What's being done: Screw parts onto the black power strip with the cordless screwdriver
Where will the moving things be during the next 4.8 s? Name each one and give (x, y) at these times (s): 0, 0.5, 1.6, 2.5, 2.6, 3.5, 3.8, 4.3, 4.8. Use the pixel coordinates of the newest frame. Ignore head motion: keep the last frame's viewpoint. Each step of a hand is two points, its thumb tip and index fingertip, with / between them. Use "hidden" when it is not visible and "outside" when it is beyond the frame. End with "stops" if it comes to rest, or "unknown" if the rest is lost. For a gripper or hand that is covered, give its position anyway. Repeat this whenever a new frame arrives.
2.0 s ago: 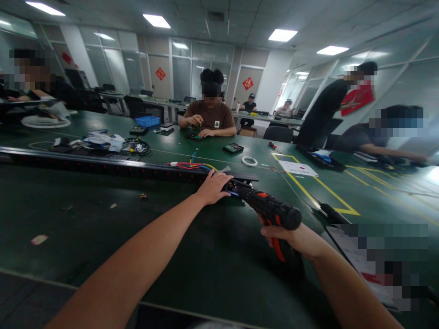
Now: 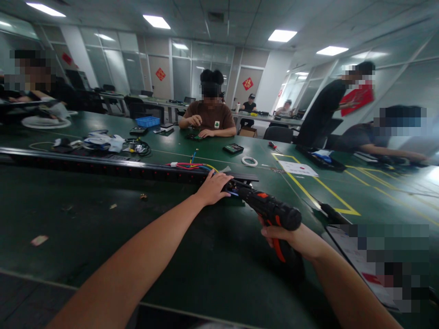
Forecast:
right hand: (260, 233)/(261, 225) (260, 234)/(262, 225) (262, 233)/(260, 224) (260, 233)/(254, 219) (260, 233)/(257, 223) (260, 233)/(262, 225) (260, 233)/(262, 225) (261, 233)/(262, 225) (261, 234)/(259, 224)

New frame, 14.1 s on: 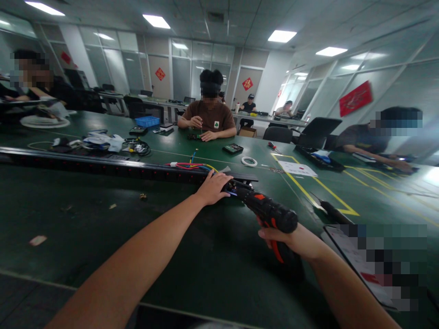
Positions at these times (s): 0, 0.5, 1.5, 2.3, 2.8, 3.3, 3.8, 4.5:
black and orange cordless screwdriver: (272, 218) (272, 218) (272, 219) (270, 223) (283, 215) (283, 215) (282, 213) (279, 214)
right hand: (258, 234)/(261, 227) (257, 234)/(262, 227) (257, 234)/(256, 224) (258, 236)/(265, 236) (263, 222)/(260, 220) (262, 221)/(260, 221) (262, 222)/(262, 221) (261, 225)/(262, 224)

